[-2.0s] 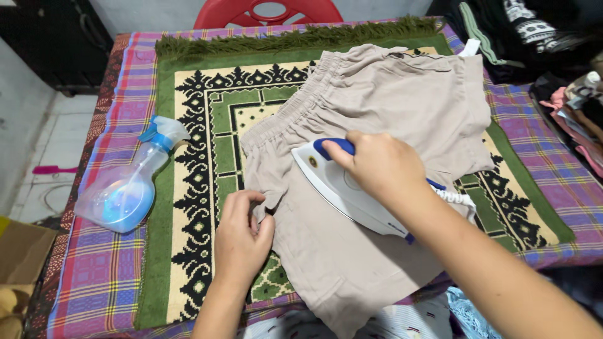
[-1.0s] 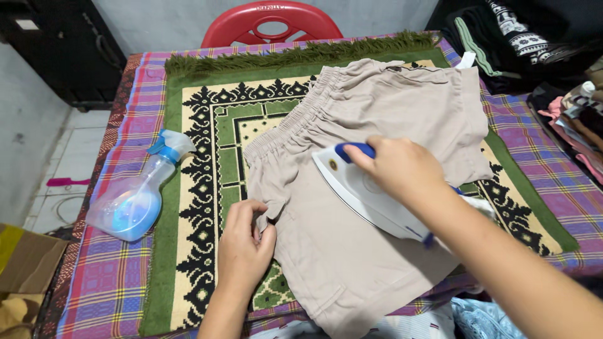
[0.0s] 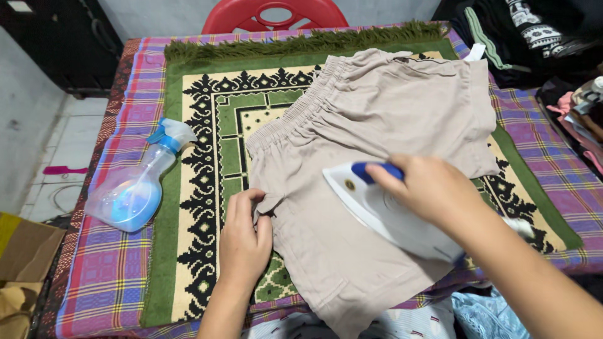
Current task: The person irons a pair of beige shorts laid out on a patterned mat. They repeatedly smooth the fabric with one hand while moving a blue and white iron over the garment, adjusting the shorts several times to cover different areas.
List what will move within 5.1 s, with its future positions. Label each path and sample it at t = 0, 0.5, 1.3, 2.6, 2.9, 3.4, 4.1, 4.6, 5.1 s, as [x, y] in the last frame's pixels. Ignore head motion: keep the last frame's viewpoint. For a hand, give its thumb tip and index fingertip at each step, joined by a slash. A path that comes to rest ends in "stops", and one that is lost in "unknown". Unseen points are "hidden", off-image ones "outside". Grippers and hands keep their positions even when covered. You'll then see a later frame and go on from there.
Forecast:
blue and white iron: [396, 209] [375, 253] [443, 245] [411, 134] [441, 140] [409, 129] [490, 155] [435, 135] [560, 196]
left hand: [261, 215]/[259, 193] [263, 212]/[261, 188] [275, 214]/[268, 195] [351, 151]/[335, 121] [350, 152]/[337, 124] [349, 151]/[330, 116] [346, 153]/[331, 123] [345, 152]/[333, 124] [338, 151]/[329, 125]
right hand: [372, 173]/[389, 174] [346, 222]/[367, 223] [417, 214]/[440, 208] [385, 103]/[397, 105] [418, 110]/[429, 113] [386, 100]/[397, 97] [468, 124]/[473, 129] [409, 103]/[422, 104] [560, 146]/[578, 149]

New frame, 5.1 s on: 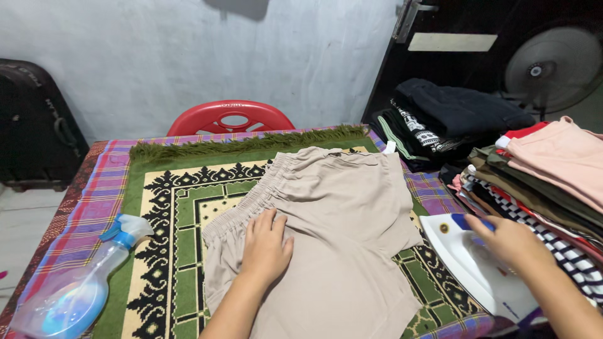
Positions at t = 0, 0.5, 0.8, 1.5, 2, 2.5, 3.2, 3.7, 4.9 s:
blue and white iron: [481, 264] [489, 261] [489, 261] [489, 261] [489, 261] [473, 246] [415, 240] [325, 232] [299, 223]
beige shorts: [317, 237] [326, 240] [315, 249] [273, 292] [273, 287] [270, 288] [266, 293] stops
left hand: [292, 238]/[283, 215] [237, 255]/[210, 238] [210, 265]/[211, 239] [227, 230]/[204, 229] [232, 196]/[219, 201] [236, 207]/[219, 205] [229, 204]/[220, 208] [227, 201]/[219, 205] [223, 200]/[215, 206]
right hand: [468, 222]/[483, 222] [398, 288]/[418, 294] [376, 291]/[392, 287] [389, 297]/[404, 308] [384, 284]/[401, 291] [476, 234]/[496, 231] [412, 216]/[427, 208] [308, 213]/[331, 208] [282, 206]/[306, 198]

